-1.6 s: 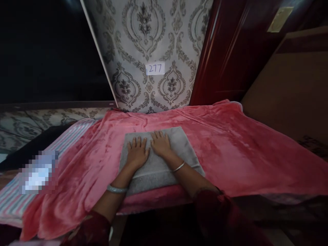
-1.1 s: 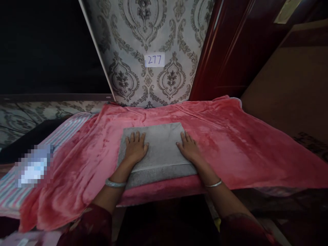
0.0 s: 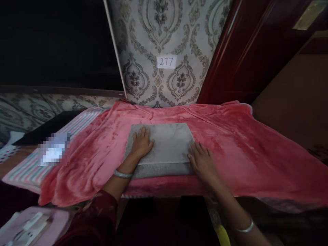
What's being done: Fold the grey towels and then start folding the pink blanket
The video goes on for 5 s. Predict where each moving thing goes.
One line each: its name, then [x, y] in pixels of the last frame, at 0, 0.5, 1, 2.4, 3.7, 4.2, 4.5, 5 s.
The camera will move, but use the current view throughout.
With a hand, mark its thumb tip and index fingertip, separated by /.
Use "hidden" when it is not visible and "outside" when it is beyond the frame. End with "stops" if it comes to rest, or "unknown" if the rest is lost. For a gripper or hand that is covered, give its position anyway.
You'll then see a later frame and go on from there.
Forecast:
left hand: [151, 140]/[149, 130] [147, 137]/[146, 131] [148, 138]/[146, 131] [134, 177]/[136, 159] [137, 127]/[136, 122] [150, 141]/[147, 132] stops
right hand: [188, 155]/[189, 147] [147, 135]/[147, 128] [186, 143]/[190, 135] [199, 171]/[195, 154] unknown

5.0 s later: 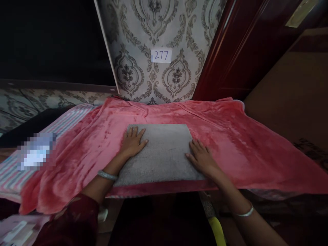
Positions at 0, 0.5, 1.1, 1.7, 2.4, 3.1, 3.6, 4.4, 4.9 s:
left hand: [146, 140]/[143, 129] [151, 135]/[150, 128] [152, 135]/[151, 127] [152, 135]/[151, 127] [133, 136]/[134, 128] [134, 140]/[134, 131] [140, 157]/[141, 145] [129, 148]/[125, 140] [131, 140]/[128, 140]
right hand: [185, 153]/[187, 142] [155, 133]/[154, 126] [185, 140]/[186, 131] [184, 165]/[187, 152] [142, 135]/[140, 126] [191, 146]/[195, 138] [144, 159]/[144, 146] [194, 149]/[193, 141] [189, 139]/[184, 134]

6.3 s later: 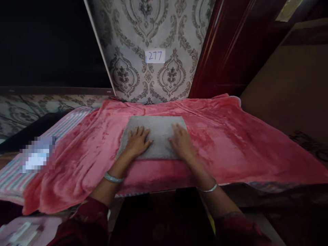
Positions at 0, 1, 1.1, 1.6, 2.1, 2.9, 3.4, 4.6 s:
left hand: [150, 140]/[148, 129] [149, 141]/[145, 130] [143, 133]/[142, 124] [144, 128]/[144, 122] [143, 126]/[143, 121] [134, 139]/[134, 131] stops
right hand: [171, 139]/[172, 126] [153, 130]/[151, 122] [151, 125]/[148, 119] [149, 128]/[151, 122] [175, 131]/[179, 125] [150, 144]/[155, 133] [164, 145]/[166, 135] [173, 124]/[177, 118]

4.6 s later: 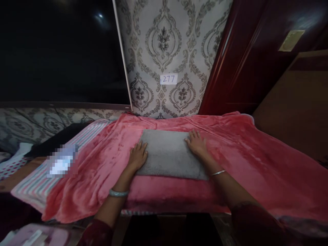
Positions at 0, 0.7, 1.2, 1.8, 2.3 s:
left hand: [146, 151]/[145, 143] [153, 139]/[153, 133] [154, 138]/[154, 134] [154, 159]/[154, 148] [153, 157]/[151, 148]
right hand: [185, 139]/[188, 132] [160, 138]/[162, 132] [189, 142]/[190, 136] [165, 162]/[165, 151] [198, 169]/[199, 157]

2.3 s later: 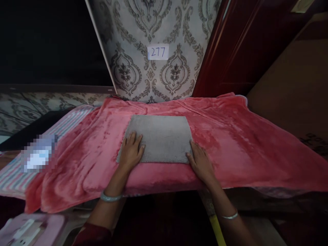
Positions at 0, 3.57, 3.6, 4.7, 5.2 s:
folded grey towel: [158, 138] [163, 158] [163, 158] [159, 137] [157, 146]
left hand: [141, 145]/[140, 136] [164, 123]/[162, 124] [164, 124]/[162, 124] unknown
right hand: [188, 153]/[189, 142] [182, 188]/[174, 175] [181, 188]/[173, 175] [189, 124]/[191, 125] [181, 135]/[180, 129]

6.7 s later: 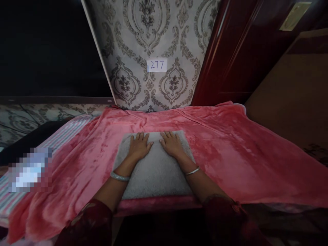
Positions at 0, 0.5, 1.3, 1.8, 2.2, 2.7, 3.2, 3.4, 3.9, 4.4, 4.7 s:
left hand: [152, 142]/[148, 134] [148, 141]/[141, 134] [157, 141]/[158, 135] [183, 148]/[184, 138] [182, 142]/[183, 134] [175, 145]/[175, 136] [153, 151]/[152, 140] [131, 142]/[129, 136] [171, 189]/[170, 168] [148, 194]/[145, 171] [130, 189]/[130, 171]
right hand: [160, 140]/[161, 133] [166, 140]/[168, 133] [176, 170]/[171, 157] [171, 174]/[170, 159] [171, 178]/[169, 162] [175, 176]/[169, 164] [170, 166]/[168, 153] [170, 166]/[168, 153] [172, 169]/[169, 157] [173, 172]/[169, 159] [174, 169]/[170, 156]

